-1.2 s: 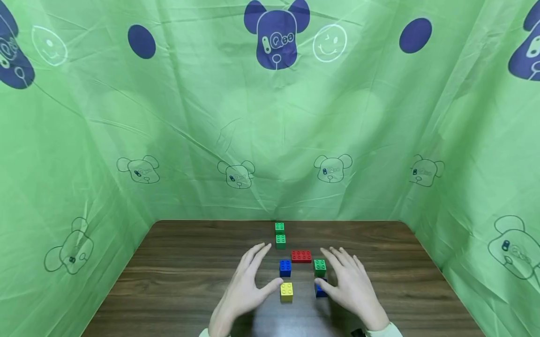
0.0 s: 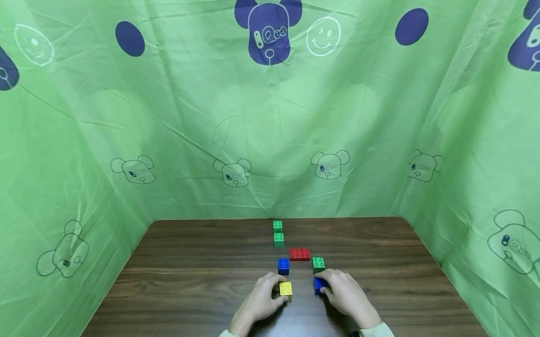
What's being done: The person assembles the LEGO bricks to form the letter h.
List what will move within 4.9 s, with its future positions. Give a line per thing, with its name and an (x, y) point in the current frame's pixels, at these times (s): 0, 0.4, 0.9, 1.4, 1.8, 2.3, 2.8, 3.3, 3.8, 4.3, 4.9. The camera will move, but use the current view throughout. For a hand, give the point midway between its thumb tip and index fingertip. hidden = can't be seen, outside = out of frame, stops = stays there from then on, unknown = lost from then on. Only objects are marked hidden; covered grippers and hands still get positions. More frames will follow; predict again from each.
yellow square LEGO brick: (286, 289) (285, 292) (286, 308) (286, 310) (286, 310) (286, 309) (284, 310) (284, 312) (288, 317) stops
blue square LEGO brick: (319, 286) (320, 285) (319, 285) (319, 285) (315, 287) (293, 293) (289, 297) (287, 300) (285, 303) stops
left hand: (287, 292) (286, 296) (286, 313) stops
right hand: (318, 285) (318, 285) (317, 286) (317, 285) (313, 286) (290, 295) (286, 302) (284, 304) (282, 306) stops

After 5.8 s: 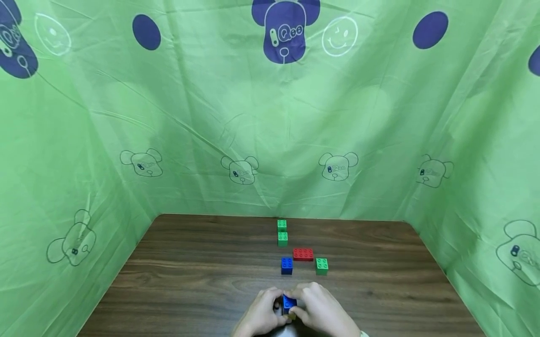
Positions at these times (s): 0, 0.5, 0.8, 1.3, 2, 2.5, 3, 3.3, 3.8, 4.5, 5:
yellow square LEGO brick: (292, 317) (292, 317) (292, 317) (278, 311) (258, 303) (235, 304) stops
blue square LEGO brick: (289, 303) (289, 303) (289, 304) (290, 303) (257, 291) (233, 290) stops
left hand: (289, 313) (290, 313) (290, 312) (291, 312) (257, 301) (232, 300) (232, 301) (233, 302) (232, 303) (233, 294) (270, 250)
right hand: (286, 307) (286, 306) (286, 305) (286, 305) (307, 302) (317, 308) (324, 265) (321, 261) (319, 263) stops

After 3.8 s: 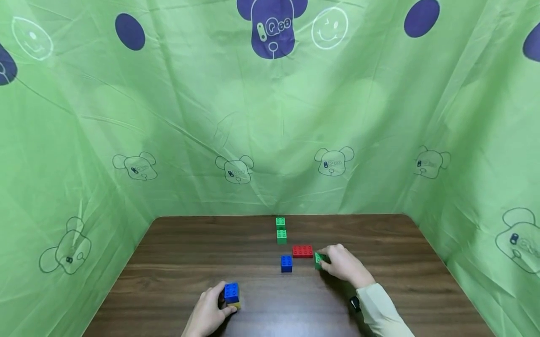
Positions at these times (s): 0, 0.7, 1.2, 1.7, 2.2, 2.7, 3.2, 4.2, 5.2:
blue square LEGO brick: (286, 264) (286, 264) (286, 264) (286, 264) (288, 262) (287, 263) (287, 269) (288, 306) (289, 307)
left hand: (231, 304) (232, 295) (267, 250) (293, 256) (288, 266) (287, 267) (290, 273) (293, 313) (292, 316)

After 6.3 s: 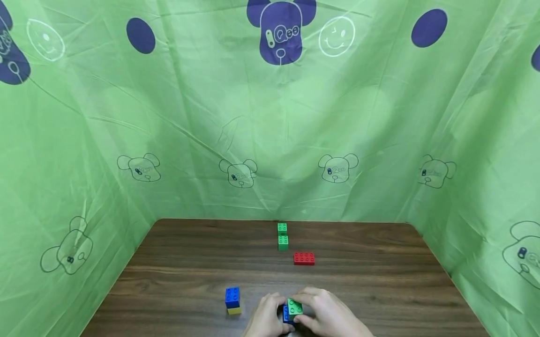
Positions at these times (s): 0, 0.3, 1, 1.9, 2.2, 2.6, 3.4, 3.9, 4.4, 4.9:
yellow square LEGO brick: (235, 310) (235, 310) (235, 310) (235, 310) (235, 310) (235, 310) (235, 310) (235, 309) (236, 308) (269, 313)
blue square LEGO brick: (232, 297) (232, 297) (232, 297) (232, 297) (232, 297) (232, 297) (232, 297) (233, 296) (234, 295) (266, 300)
blue square LEGO brick: (287, 315) (286, 317) (287, 320) (286, 320) (287, 320) (287, 320) (293, 317) (324, 309) (328, 315) (329, 315)
green square LEGO brick: (294, 308) (291, 309) (291, 307) (289, 308) (290, 307) (291, 308) (297, 303) (327, 296) (331, 302) (331, 302)
left hand: (292, 324) (292, 324) (292, 325) (292, 324) (293, 322) (294, 321) (292, 317) (244, 290) (232, 297) (269, 302)
right hand: (292, 315) (287, 315) (287, 315) (286, 315) (287, 315) (287, 315) (293, 308) (323, 298) (328, 304) (328, 305)

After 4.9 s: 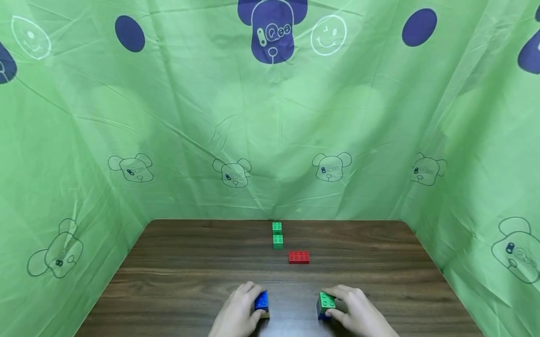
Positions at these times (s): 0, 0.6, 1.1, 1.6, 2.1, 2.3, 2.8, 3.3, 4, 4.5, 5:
yellow square LEGO brick: (265, 315) (291, 320) hidden hidden hidden hidden hidden hidden hidden hidden hidden
blue square LEGO brick: (262, 301) (288, 307) (294, 307) (299, 307) (298, 305) (298, 305) (299, 306) (300, 308) (306, 308) stops
red rectangular LEGO brick: (299, 256) (299, 256) (299, 256) (299, 256) (299, 256) (299, 256) (297, 257) (298, 258) (312, 282) (315, 299) (315, 299)
left hand: (265, 303) (290, 312) (298, 311) (302, 311) (302, 312) (301, 312) (301, 314) (302, 315) (308, 315) stops
right hand: (323, 305) (323, 305) (323, 305) (321, 305) (312, 255) (303, 252) (295, 258) (296, 261) (311, 285) (313, 302) (313, 304)

